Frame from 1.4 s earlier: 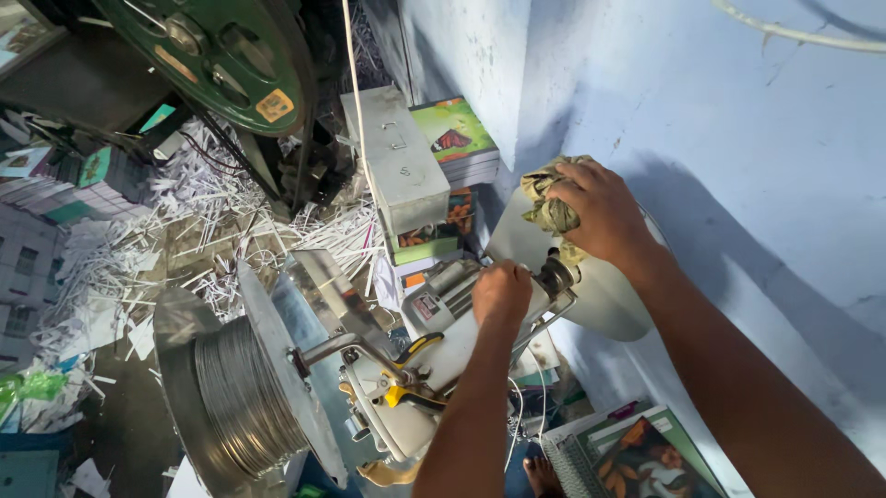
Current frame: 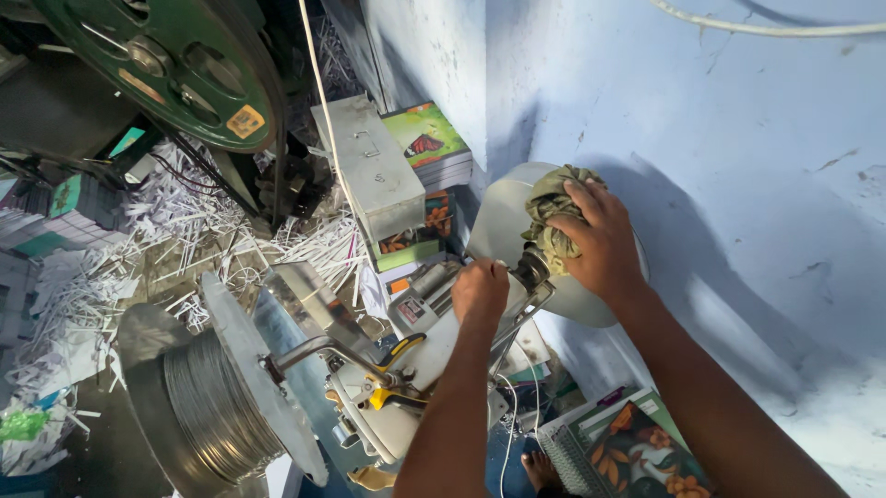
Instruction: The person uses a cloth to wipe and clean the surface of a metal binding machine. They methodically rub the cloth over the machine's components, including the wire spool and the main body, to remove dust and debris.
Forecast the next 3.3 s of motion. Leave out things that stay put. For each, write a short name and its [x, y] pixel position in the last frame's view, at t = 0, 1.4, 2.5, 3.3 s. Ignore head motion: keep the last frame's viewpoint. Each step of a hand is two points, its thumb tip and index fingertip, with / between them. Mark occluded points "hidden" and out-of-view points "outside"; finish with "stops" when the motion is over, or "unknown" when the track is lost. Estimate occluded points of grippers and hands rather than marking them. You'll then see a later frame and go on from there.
crumpled olive-green cloth: [556, 210] [601, 256] [608, 282] [578, 299]
right hand: [564, 246]/[553, 221] [594, 295]/[593, 267] [590, 318]/[603, 285] [576, 312]/[602, 282]

